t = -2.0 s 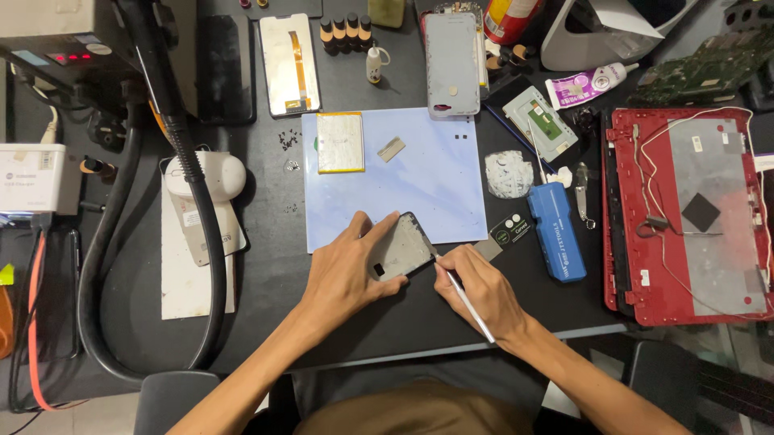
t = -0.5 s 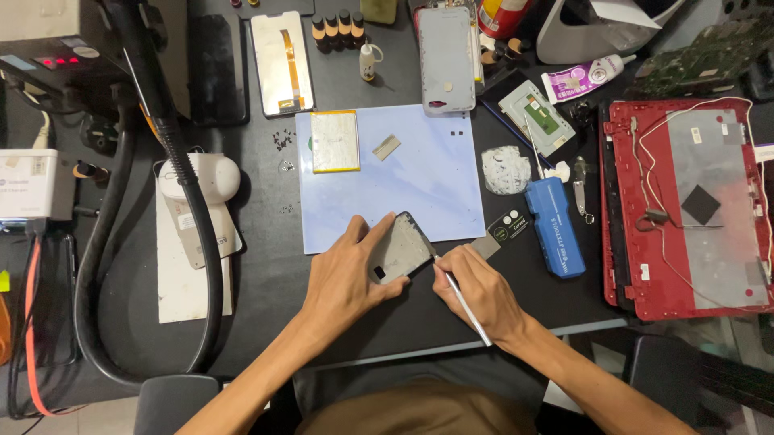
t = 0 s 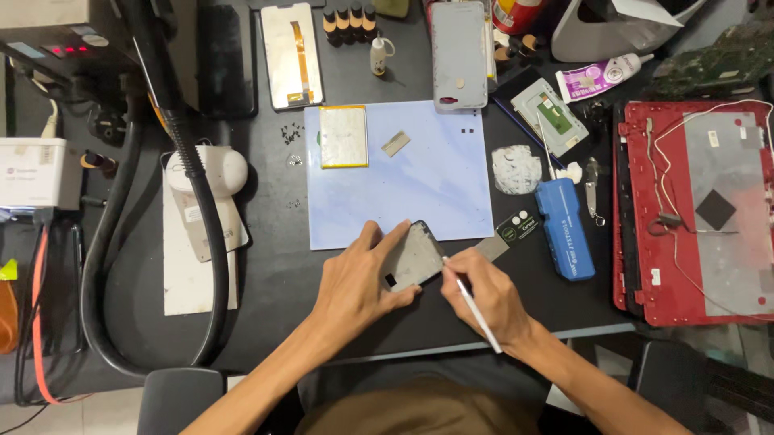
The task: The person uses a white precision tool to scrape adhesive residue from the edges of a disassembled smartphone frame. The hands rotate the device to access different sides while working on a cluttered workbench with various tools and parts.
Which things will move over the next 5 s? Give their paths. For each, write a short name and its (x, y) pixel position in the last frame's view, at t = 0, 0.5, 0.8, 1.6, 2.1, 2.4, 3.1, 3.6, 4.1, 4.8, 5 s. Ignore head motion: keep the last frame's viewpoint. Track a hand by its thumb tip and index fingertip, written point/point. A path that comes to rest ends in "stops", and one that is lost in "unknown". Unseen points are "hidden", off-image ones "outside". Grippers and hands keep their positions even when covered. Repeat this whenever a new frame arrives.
disassembled smartphone frame: (402, 263) (402, 261) (397, 256) (398, 254) (401, 256) (400, 252) (390, 246) (390, 251) (393, 256) stops
white precision knife: (469, 302) (476, 259) (463, 239) (436, 240) (449, 236) (477, 215) (513, 229) (488, 279) (481, 285) (463, 294) (464, 294)
left hand: (415, 297)/(403, 222) (416, 292)/(401, 216) (406, 282)/(393, 210) (401, 284)/(390, 209) (412, 287)/(392, 212) (415, 282)/(392, 207) (406, 274)/(380, 203) (404, 275)/(379, 206) (408, 286)/(384, 213) stops
right hand: (446, 275)/(453, 265) (436, 260)/(447, 234) (426, 235)/(433, 220) (422, 243)/(424, 218) (429, 238)/(437, 224) (449, 206)/(456, 210) (488, 202)/(483, 201) (470, 259)/(479, 251) (459, 267)/(465, 252) (441, 276)/(447, 265) (441, 277)/(447, 265)

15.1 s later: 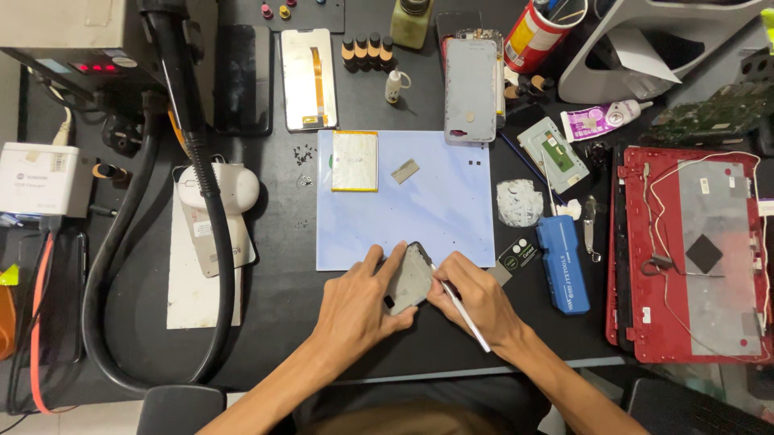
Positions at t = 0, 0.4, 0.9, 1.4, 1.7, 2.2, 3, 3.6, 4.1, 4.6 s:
disassembled smartphone frame: (402, 285) (399, 286) (403, 284) (404, 287) (400, 285) (404, 282) (406, 292) (410, 304) stops
white precision knife: (458, 306) (461, 300) (466, 300) (467, 304) (474, 301) (462, 252) (454, 278) (452, 285) (458, 274) (492, 266)
left hand: (411, 317)/(399, 242) (409, 318)/(398, 242) (412, 316)/(399, 241) (413, 319)/(403, 244) (410, 316)/(400, 243) (411, 312)/(410, 237) (399, 326)/(419, 251) (407, 337)/(423, 257) (413, 335)/(422, 256) (419, 334)/(426, 251)
right hand: (434, 286)/(444, 278) (435, 282)/(445, 276) (440, 280)/(451, 275) (435, 283)/(451, 278) (444, 279)/(453, 276) (424, 249)/(427, 234) (444, 274)/(446, 261) (456, 285)/(447, 264) (442, 273)/(451, 261) (456, 256)/(458, 263)

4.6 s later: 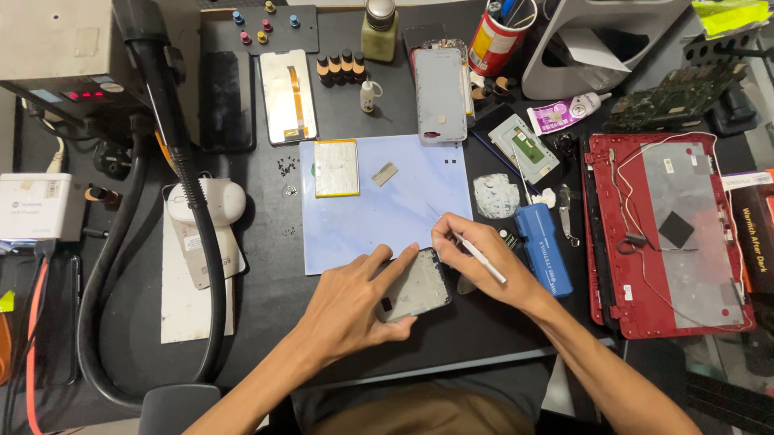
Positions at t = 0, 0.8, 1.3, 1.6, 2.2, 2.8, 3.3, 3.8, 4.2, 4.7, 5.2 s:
disassembled smartphone frame: (402, 291) (398, 285) (396, 288) (396, 299) (398, 305) (398, 298) (398, 296) (397, 301) (403, 303) (397, 293) (366, 257)
white precision knife: (474, 253) (472, 235) (451, 261) (438, 268) (438, 270) (450, 259) (452, 257) (457, 255) (477, 241) (484, 263) (489, 274)
left hand: (411, 326)/(411, 244) (407, 317)/(409, 239) (401, 323)/(408, 245) (400, 332)/(404, 254) (402, 337)/(400, 261) (408, 333)/(402, 256) (407, 335)/(403, 253) (405, 340)/(403, 262) (416, 338)/(420, 256) (409, 332)/(418, 260) (390, 299)/(418, 260)
right hand: (439, 246)/(443, 254) (445, 226)/(449, 222) (437, 260)/(434, 247) (441, 269)/(423, 249) (439, 275)/(432, 256) (429, 258)/(433, 251) (428, 253)/(437, 250) (432, 247)/(437, 248) (453, 225)/(459, 236) (443, 273)/(444, 267) (467, 253)/(443, 259)

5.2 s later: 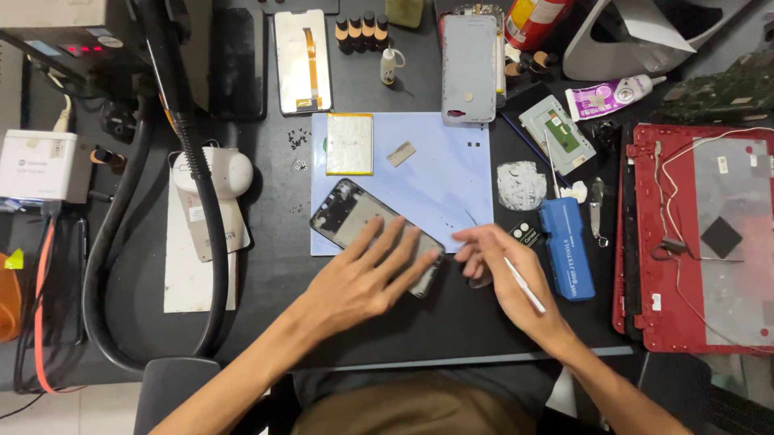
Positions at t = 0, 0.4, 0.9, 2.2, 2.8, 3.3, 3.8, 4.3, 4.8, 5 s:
disassembled smartphone frame: (377, 237) (363, 240) (360, 243) (363, 234) stops
white precision knife: (508, 265) (472, 306) (463, 294) (474, 299) (468, 299) (466, 295) (472, 301) stops
left hand: (400, 281)/(433, 245) (382, 274)/(414, 237) (388, 280)/(411, 239) (384, 277)/(413, 240) (389, 280)/(414, 243) (385, 282)/(411, 241) (383, 276)/(413, 243) (389, 281)/(413, 243) stops
right hand: (486, 240)/(460, 245) (449, 290)/(452, 273) (441, 283)/(443, 263) (450, 283)/(453, 272) stops

